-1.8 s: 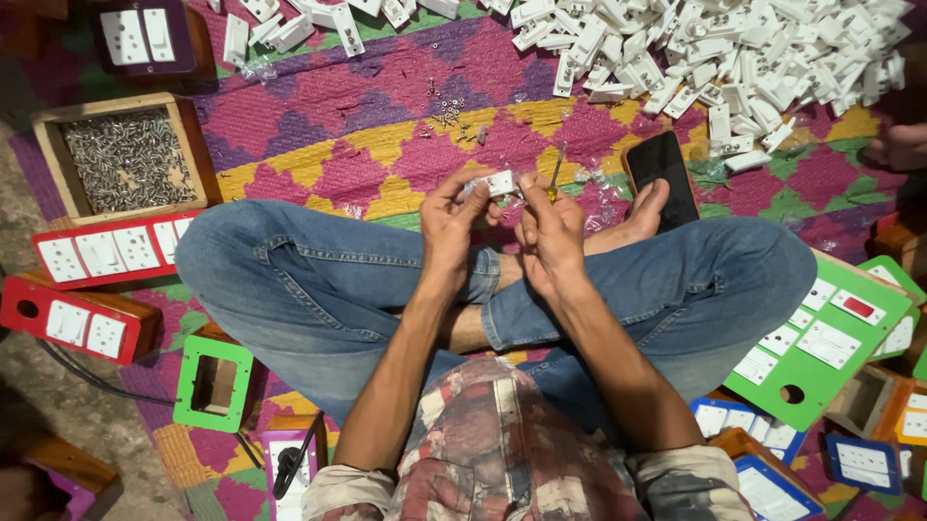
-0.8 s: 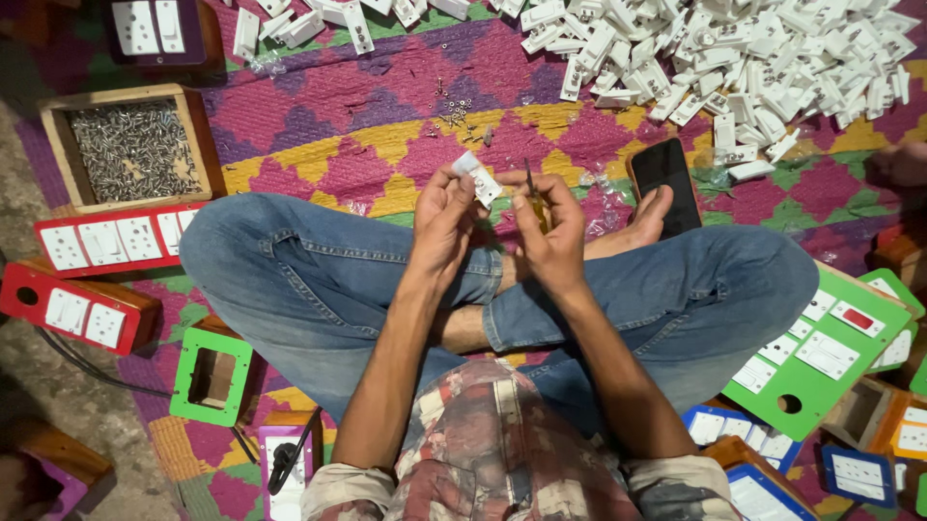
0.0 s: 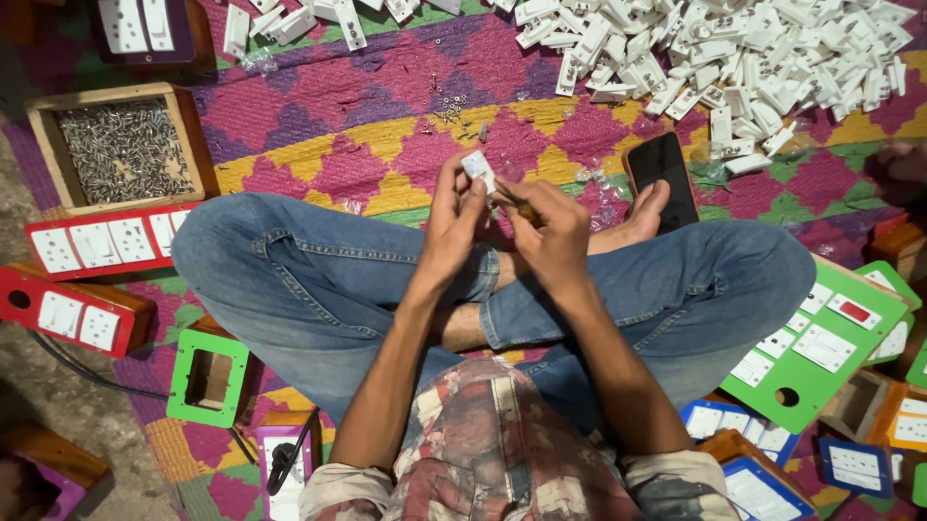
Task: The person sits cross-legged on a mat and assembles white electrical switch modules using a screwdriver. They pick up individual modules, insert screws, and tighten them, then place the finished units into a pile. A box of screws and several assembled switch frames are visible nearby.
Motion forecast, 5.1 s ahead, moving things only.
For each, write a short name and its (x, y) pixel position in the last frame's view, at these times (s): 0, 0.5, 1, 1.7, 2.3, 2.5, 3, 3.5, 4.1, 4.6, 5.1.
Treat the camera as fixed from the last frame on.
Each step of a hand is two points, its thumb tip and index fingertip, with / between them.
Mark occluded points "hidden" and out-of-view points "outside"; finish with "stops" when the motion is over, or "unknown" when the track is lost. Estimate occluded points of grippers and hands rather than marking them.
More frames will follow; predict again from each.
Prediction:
yellow-handled screwdriver: (526, 211) (591, 188) (559, 189) (531, 180) (490, 196) (489, 196) (489, 197) (489, 192) (488, 193) (496, 206) (527, 211)
white switch module: (479, 171) (476, 197) (474, 183) (472, 169) (468, 166) (469, 168) (471, 173) (475, 179) (474, 178) (477, 191) (465, 175)
left hand: (480, 183)/(477, 152) (467, 178)/(489, 190) (478, 188)/(486, 156) (462, 177)/(474, 161) (459, 173)/(459, 153) (466, 178)/(460, 154) (476, 186)/(466, 168) (475, 186)/(470, 169) (464, 181)/(466, 165) (465, 176)/(483, 194) (448, 171)/(474, 172)
right hand: (504, 200)/(506, 180) (563, 164)/(573, 151) (549, 175)/(545, 143) (521, 195)/(510, 174) (491, 208)/(490, 186) (491, 209)/(490, 188) (489, 209)/(494, 195) (489, 200)/(491, 183) (491, 195)/(484, 196) (497, 198)/(489, 217) (497, 191)/(517, 220)

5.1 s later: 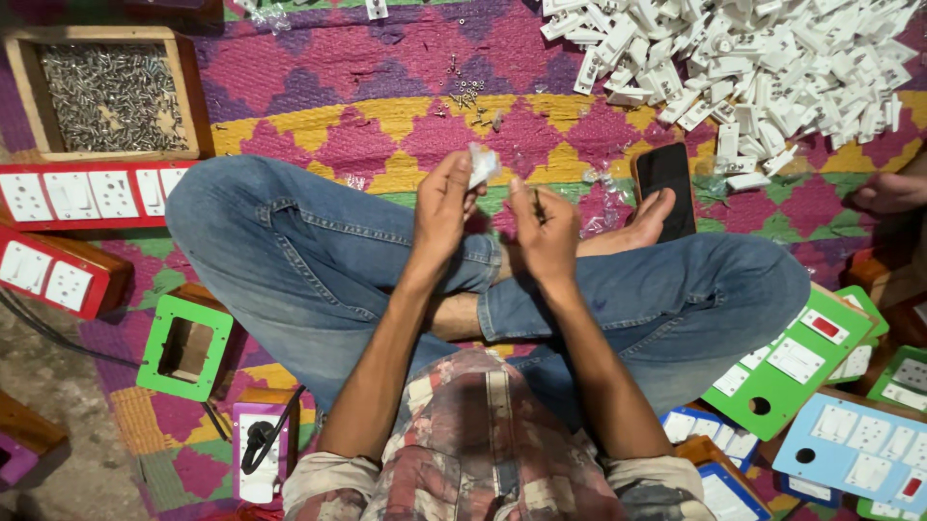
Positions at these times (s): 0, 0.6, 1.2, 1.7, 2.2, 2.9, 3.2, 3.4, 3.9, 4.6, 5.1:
yellow-handled screwdriver: (539, 208) (606, 196) (566, 198) (548, 206) (533, 213) (610, 186) (605, 190) (592, 184) (550, 231) (552, 207) (667, 135)
white switch module: (482, 165) (502, 180) (481, 166) (510, 178) (477, 193) (425, 177) (425, 175) (445, 168) (474, 195) (499, 198) hidden
left hand: (466, 160)/(490, 164) (486, 174)/(490, 168) (482, 168)/(482, 152) (500, 186)/(501, 168) (468, 171)/(478, 186) (453, 149)/(448, 176) (459, 148)/(451, 175) (478, 156)/(463, 170) (511, 181)/(522, 200) (506, 210)/(490, 181) (530, 206)/(482, 140)
right hand: (511, 185)/(527, 216) (580, 164)/(579, 164) (522, 178)/(529, 146) (527, 175)/(530, 161) (493, 201)/(489, 191) (571, 170)/(585, 174) (583, 166)/(636, 126) (569, 157)/(578, 133) (553, 181)/(542, 167) (523, 190)/(512, 170) (700, 69)/(679, 40)

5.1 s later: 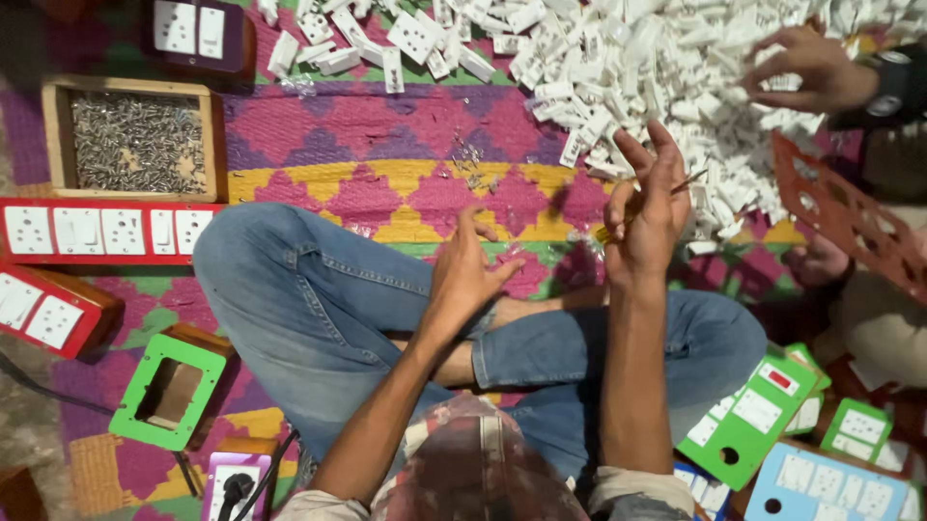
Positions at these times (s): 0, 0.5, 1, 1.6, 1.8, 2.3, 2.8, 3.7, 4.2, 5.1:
yellow-handled screwdriver: (637, 213) (596, 89) outside (527, 259) (546, 282) (510, 258) (512, 262) (498, 261) (510, 266) (499, 282)
white switch module: hidden hidden hidden (474, 223) (458, 217) (468, 223) (476, 235) (476, 237) (460, 239) (454, 242)
left hand: (519, 266)/(480, 207) (527, 265)/(509, 236) (524, 257)/(508, 234) (478, 218)/(492, 202) (450, 211)/(454, 207) (470, 227)/(460, 212) (472, 239)/(479, 222) (469, 239)/(470, 227) (448, 224)/(467, 203) (435, 217)/(453, 237)
right hand: (661, 164)/(643, 141) outside outside (495, 244)/(504, 228) (542, 249)/(530, 219) (504, 264)/(503, 235) (511, 268)/(509, 247) (503, 263)/(506, 271) (494, 255)/(499, 256) (487, 274)/(490, 265)

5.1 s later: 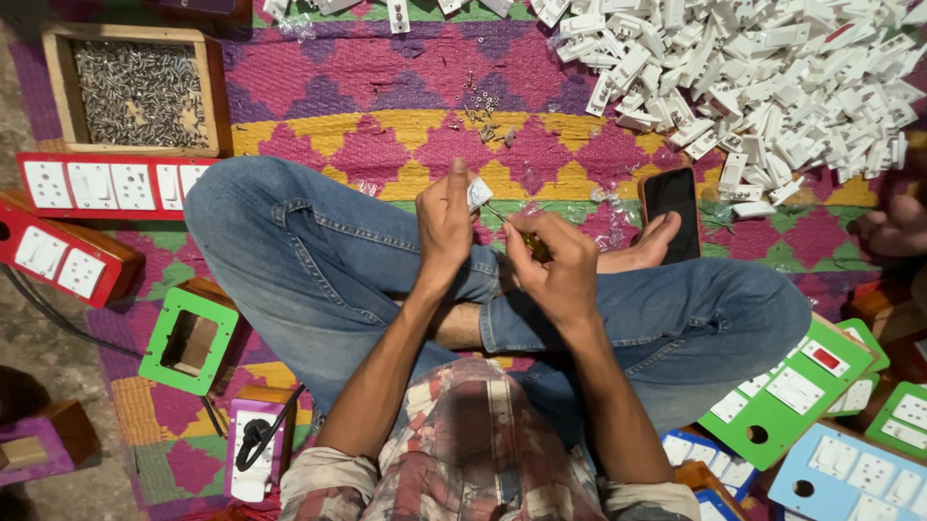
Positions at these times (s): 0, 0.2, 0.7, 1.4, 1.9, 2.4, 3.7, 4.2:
white switch module: (478, 192) (480, 193) (487, 192) (491, 201) (492, 204) (504, 202) (488, 235) (493, 244)
left hand: (456, 164)/(478, 187) (462, 164)/(479, 199) (470, 167)/(479, 200) (472, 171)/(480, 211) (473, 172)/(484, 216) (489, 181)/(489, 201) (484, 185)/(485, 247) (501, 198)/(491, 251)
right hand: (511, 227)/(514, 218) (510, 226)/(515, 217) (506, 226)/(512, 220) (503, 217)/(505, 222) (506, 224)/(513, 234) (511, 220)/(518, 230) (499, 256)/(512, 260) (510, 264)/(520, 266)

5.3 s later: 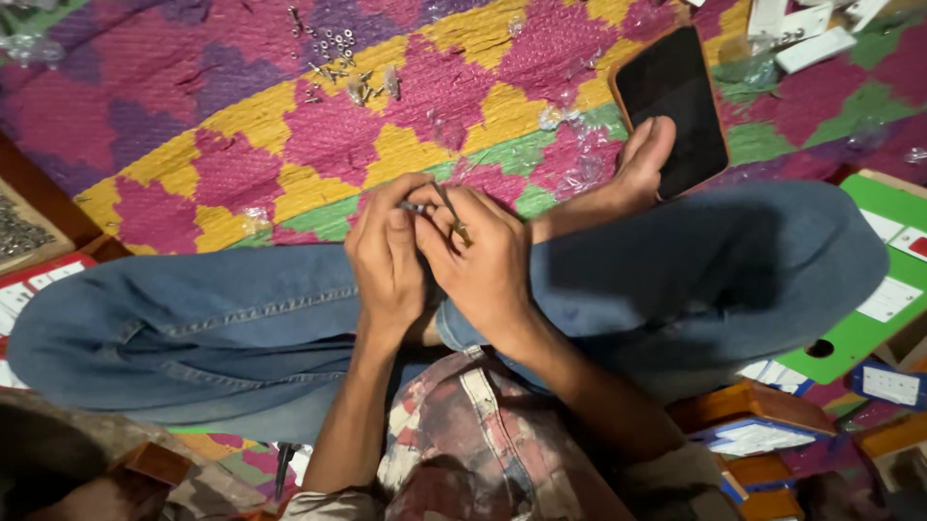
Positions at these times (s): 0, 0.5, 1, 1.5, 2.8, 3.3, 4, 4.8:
yellow-handled screwdriver: (458, 227) (435, 212) (449, 232) (463, 197) (410, 246) hidden hidden (494, 208)
white switch module: (416, 208) (415, 205) (405, 214) (422, 227) (361, 224) hidden hidden (414, 199)
left hand: (397, 209)/(417, 180) (392, 218)/(420, 183) (383, 177)/(398, 200) (400, 175)/(423, 204) (306, 191)/(366, 186) (339, 203)/(389, 195) (367, 170)/(405, 212) (407, 190)/(423, 181)
right hand: (411, 214)/(422, 194) (411, 222)/(427, 205) (406, 225)/(423, 223) (432, 203)/(438, 209) (368, 250)/(369, 221) (394, 265)/(392, 239) (405, 255)/(402, 254) (450, 199)/(443, 191)

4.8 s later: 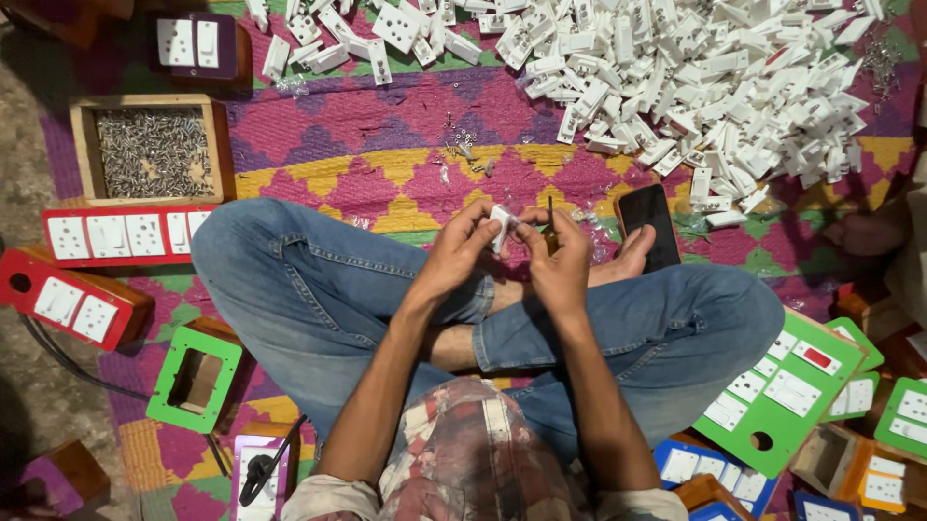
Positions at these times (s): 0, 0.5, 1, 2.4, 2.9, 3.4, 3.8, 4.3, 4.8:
yellow-handled screwdriver: (550, 236) (535, 235) (542, 234) (549, 232) (559, 233) (569, 234) (577, 235) (526, 239) hidden
white switch module: (501, 224) (482, 215) (498, 228) (480, 210) (457, 204) (440, 194) (446, 196) (499, 229) hidden
clear plastic wrapper: hidden (504, 225) (512, 229) (505, 225) (487, 256) (523, 231) hidden hidden hidden
left hand: (497, 220)/(506, 221) (491, 222)/(474, 213) (494, 230)/(491, 207) (495, 228)/(481, 207) (455, 197)/(456, 193) (426, 182)/(453, 181) (436, 184)/(452, 182) (498, 249)/(491, 188) (502, 231)/(464, 182)
right hand: (526, 226)/(525, 218) (505, 231)/(511, 218) (512, 226)/(517, 218) (522, 224)/(527, 218) (494, 257)/(495, 252) (530, 246)/(539, 242) (548, 210)/(576, 169) (499, 230)/(506, 225) (562, 191)/(563, 169)

